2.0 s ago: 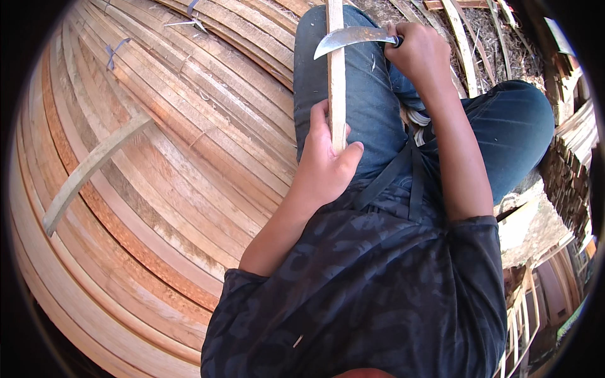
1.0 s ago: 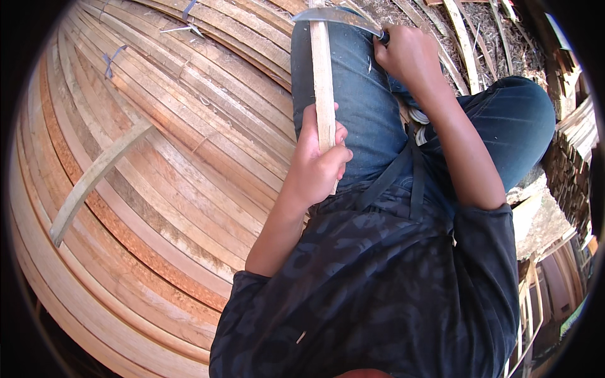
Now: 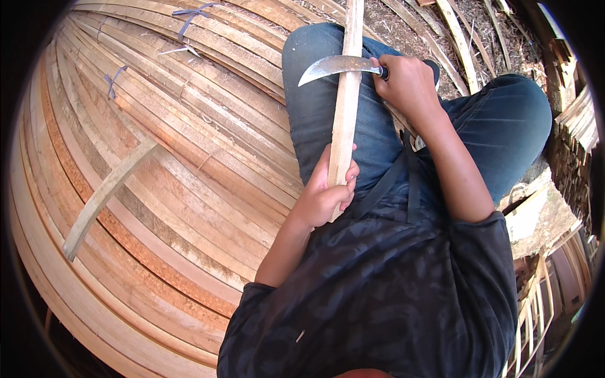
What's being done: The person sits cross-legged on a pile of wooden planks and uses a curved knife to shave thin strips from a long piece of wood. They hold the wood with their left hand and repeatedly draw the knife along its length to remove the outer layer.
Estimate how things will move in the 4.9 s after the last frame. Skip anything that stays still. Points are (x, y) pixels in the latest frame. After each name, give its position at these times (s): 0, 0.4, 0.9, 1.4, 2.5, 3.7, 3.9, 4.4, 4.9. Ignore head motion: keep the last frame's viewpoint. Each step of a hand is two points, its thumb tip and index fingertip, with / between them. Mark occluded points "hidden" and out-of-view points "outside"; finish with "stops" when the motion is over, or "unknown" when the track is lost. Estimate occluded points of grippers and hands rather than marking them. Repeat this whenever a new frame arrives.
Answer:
long pale wooden slat: (351, 76) (358, 65) (341, 68) (344, 62) (350, 49) (352, 38) (355, 40) (353, 31) (366, 24)
curved knife with wooden handle: (357, 64) (414, 5) (353, 54) (377, 37) (413, 19) outside (377, 25) outside outside
left hand: (344, 195)/(354, 142) (343, 204)/(351, 154) (333, 197)/(340, 145) (335, 183)/(337, 140) (340, 184)/(346, 140) (340, 185)/(346, 140) (340, 184)/(346, 145) (338, 179)/(350, 133) (338, 178)/(348, 139)
right hand: (374, 64)/(383, 63) (420, 21)/(429, 24) (370, 49)/(383, 54) (389, 38)/(392, 33) (410, 32)/(416, 37) outside (391, 26)/(391, 20) outside outside

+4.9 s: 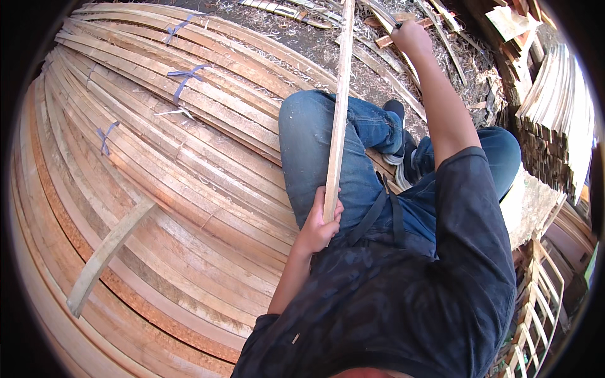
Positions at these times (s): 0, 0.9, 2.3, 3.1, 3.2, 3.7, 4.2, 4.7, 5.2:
long pale wooden slat: (343, 85) (429, 102) (437, 151) (437, 170) (435, 171) (435, 180) (435, 181) (435, 175) (432, 180)
curved knife with wooden handle: (386, 14) (513, 151) (482, 157) (441, 177) (435, 185) (437, 193) (461, 167) (476, 168) (454, 172)
left hand: (335, 222)/(338, 188) (327, 240)/(351, 211) (345, 233)/(345, 229) (397, 228)/(392, 229) (400, 228)/(393, 229) (413, 235)/(407, 235) (410, 235)/(403, 235) stops
right hand: (395, 33)/(402, 35) (499, 181)/(503, 176) (480, 179)/(485, 174) (447, 206)/(451, 190) (444, 212)/(448, 196) (445, 214)/(453, 204) (467, 191)/(473, 184) (476, 192)/(477, 188) (459, 189)/(467, 181)

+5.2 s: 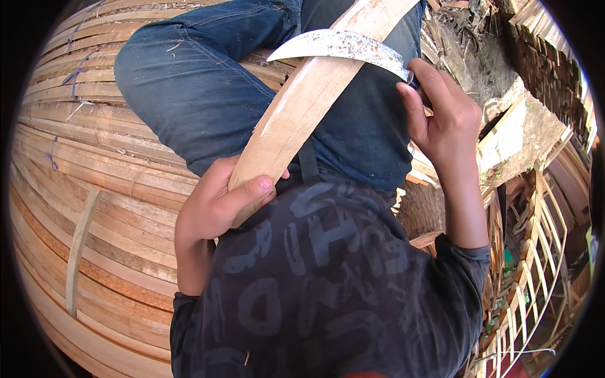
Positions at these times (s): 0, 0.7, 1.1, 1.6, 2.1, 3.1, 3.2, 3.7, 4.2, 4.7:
long pale wooden slat: (326, 74) (325, 62) (321, 86) (329, 81) (332, 80) (324, 77) (323, 77) (318, 81) (317, 82) (333, 71)
curved knife with wooden handle: (376, 54) (440, 34) (355, 74) (372, 74) (410, 46) (472, 71) (464, 77) (454, 102) (459, 108) (409, 159)
left hand: (271, 177)/(284, 175) (256, 181)/(269, 179) (263, 182)/(263, 168) (265, 178)/(260, 173) (267, 181)/(264, 171) (265, 177)/(266, 167) (262, 176)/(266, 167) (264, 177)/(271, 162) (267, 174)/(270, 165) (291, 191)/(269, 158)
right hand: (395, 84)/(409, 68) (450, 77)/(461, 67) (386, 116)/(393, 88) (397, 117)/(403, 99) (429, 83)/(436, 70) (477, 88)/(460, 110) (479, 86)/(464, 110) (485, 99)/(449, 106) (486, 128)/(462, 72) (460, 183)/(393, 217)

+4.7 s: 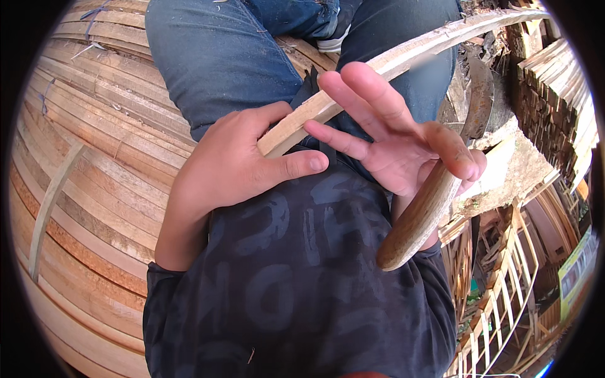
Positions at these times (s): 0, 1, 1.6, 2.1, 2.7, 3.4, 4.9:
long pale wooden slat: (388, 64) (400, 69) (402, 67) (399, 69) (413, 68) (406, 65) (384, 62)
curved knife with wooden handle: (466, 142) (440, 179) (453, 168) (413, 107) (405, 113) (496, 109) (530, 71)
left hand: (326, 164)/(294, 132) (333, 188)/(317, 136) (330, 181)/(309, 131) (324, 153)/(306, 146) (326, 147)/(303, 141) (317, 140)/(296, 138) (304, 131)/(293, 145)
right hand: (492, 172)/(465, 179) (440, 218)/(394, 280) (459, 199)/(418, 245) (406, 145)/(402, 124) (415, 137)/(428, 131) (476, 137)/(489, 126) (530, 106)/(531, 91)

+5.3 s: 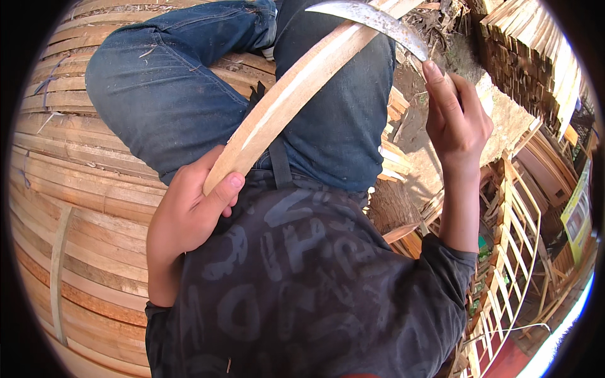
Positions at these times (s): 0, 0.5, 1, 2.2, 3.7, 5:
long pale wooden slat: (310, 76) (299, 78) (294, 64) (314, 48) (306, 59) (307, 64)
curved knife with wooden handle: (397, 32) (473, 25) (356, 32) (464, 27) (449, 18) (441, 28)
left hand: (242, 167)/(246, 166) (240, 171)/(247, 169) (219, 160)/(235, 168) (226, 173)/(231, 165) (230, 163)/(239, 171) (234, 169)/(225, 168)
right hand: (434, 84)/(421, 62) (473, 61)/(472, 44) (396, 84)/(382, 62) (459, 57)/(461, 36) (443, 46)/(448, 24) (447, 67)/(442, 44)

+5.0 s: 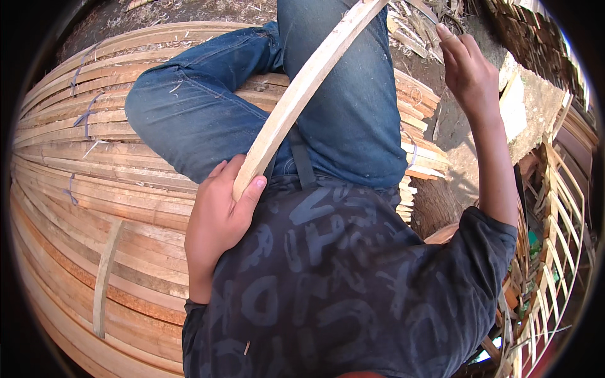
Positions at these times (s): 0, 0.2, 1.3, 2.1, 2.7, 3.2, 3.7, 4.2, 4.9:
long pale wooden slat: (310, 77) (315, 78) (315, 81) (312, 80) (308, 79) (307, 72) (325, 62) (306, 64) (327, 54)
curved knife with wooden handle: (425, 11) (382, 30) (390, 27) (349, 37) (355, 27) (360, 19) outside outside (482, 11)
left hand: (260, 176)/(255, 177) (263, 175)/(258, 174) (271, 170)/(268, 172) (268, 168)/(268, 165) (261, 168)/(265, 164) (258, 168)/(262, 170) (262, 171)/(267, 163) (247, 160)/(268, 172) (263, 164)/(280, 170)
right hand: (445, 49)/(429, 27) (431, 72)/(406, 50) (430, 61)/(406, 43) (412, 69)/(385, 53) (449, 28)/(439, 7) (415, 57)/(387, 31) (496, 23)/(493, 6) (430, 31)/(413, 6) (485, 38)/(487, 26)

